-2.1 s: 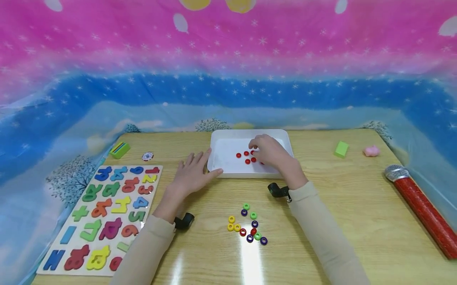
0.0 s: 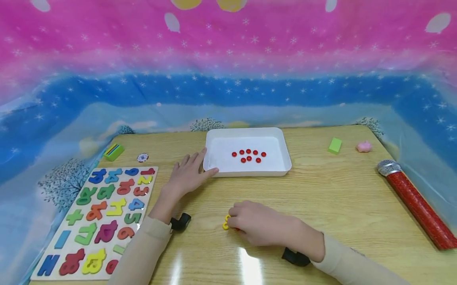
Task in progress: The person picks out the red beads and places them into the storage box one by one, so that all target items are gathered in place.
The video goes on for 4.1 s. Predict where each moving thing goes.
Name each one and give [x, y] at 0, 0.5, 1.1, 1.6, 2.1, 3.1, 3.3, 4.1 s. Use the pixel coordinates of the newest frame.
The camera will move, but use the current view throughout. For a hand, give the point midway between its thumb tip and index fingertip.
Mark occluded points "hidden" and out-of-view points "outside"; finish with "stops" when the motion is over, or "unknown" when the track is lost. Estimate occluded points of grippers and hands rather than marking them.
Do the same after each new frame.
red bead: [236, 230] [236, 190] [232, 165] [235, 160] stops
right hand: [237, 229] [235, 193] [232, 168] [234, 162] [235, 160] [246, 211] [250, 224] [249, 231]

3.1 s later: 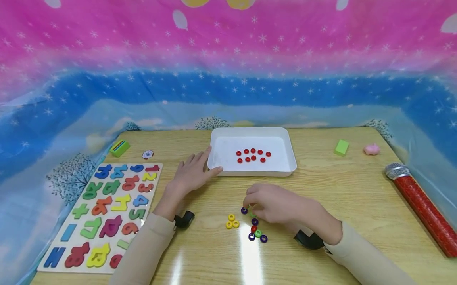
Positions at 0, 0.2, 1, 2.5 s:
red bead: [253, 229] [253, 229] [252, 229] [270, 158]
right hand: [250, 211] [254, 224] [252, 231] [269, 160]

